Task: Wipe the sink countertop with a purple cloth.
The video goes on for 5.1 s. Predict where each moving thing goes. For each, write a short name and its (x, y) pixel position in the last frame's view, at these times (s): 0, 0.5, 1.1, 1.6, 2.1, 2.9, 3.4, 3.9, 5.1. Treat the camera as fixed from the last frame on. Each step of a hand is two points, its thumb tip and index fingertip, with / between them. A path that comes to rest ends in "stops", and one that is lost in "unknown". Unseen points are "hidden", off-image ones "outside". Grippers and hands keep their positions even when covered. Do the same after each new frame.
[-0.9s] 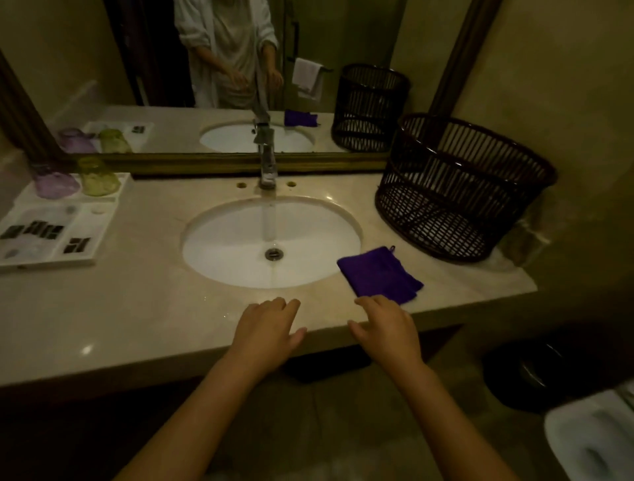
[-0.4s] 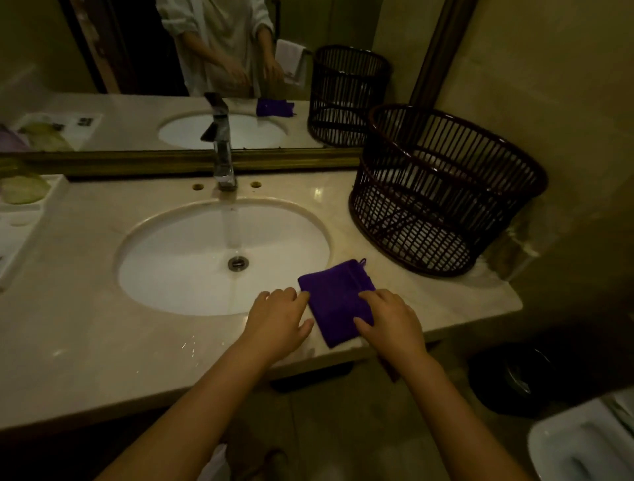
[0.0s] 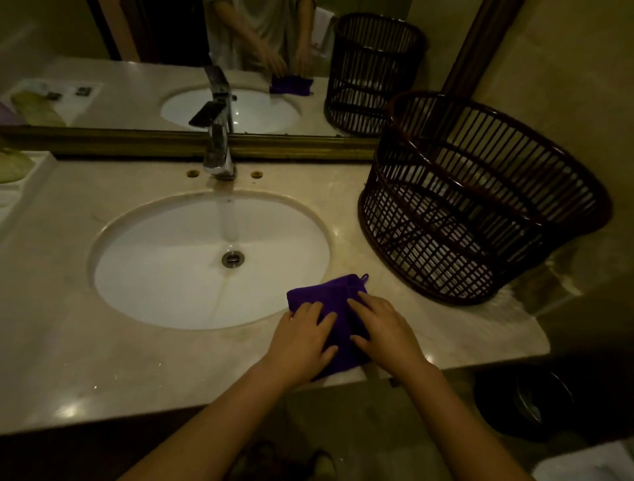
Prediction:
purple cloth: (332, 322) (337, 322) (319, 330) (262, 339) (205, 352) (184, 356) (115, 362) (62, 305) (60, 347)
left hand: (337, 340)/(334, 305) (335, 340)/(330, 310) (312, 347)/(311, 335) (252, 358)/(252, 336) (187, 372)/(198, 344) outside outside outside outside
right hand: (350, 332)/(349, 292) (349, 331)/(340, 307) (336, 336)/(328, 325) (285, 346)/(275, 328) (208, 363)/(218, 347) (137, 380)/(157, 326) (55, 373)/(108, 324) (19, 320)/(26, 288) (26, 343)/(31, 312)

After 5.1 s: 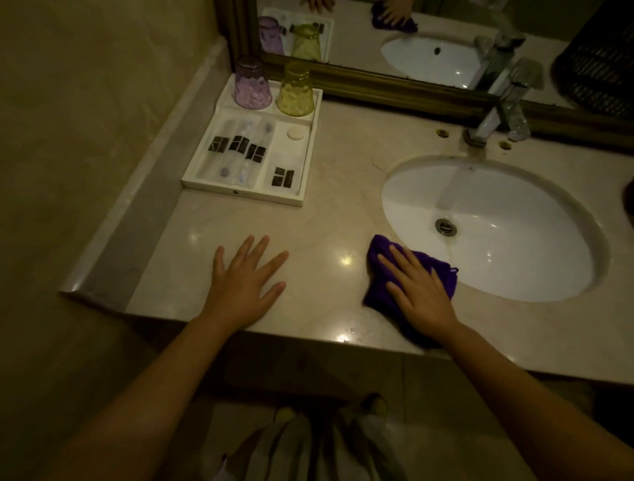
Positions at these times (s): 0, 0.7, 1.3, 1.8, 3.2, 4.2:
purple cloth: (409, 288) (357, 305) (385, 329) (383, 330) outside outside
left hand: (283, 280)/(284, 248) (282, 280)/(284, 248) (349, 339)/(345, 280) (350, 370)/(368, 333) (628, 427)/outside outside
right hand: (387, 278)/(382, 249) (319, 335)/(317, 283) (370, 362)/(366, 303) (391, 362)/(388, 322) outside outside

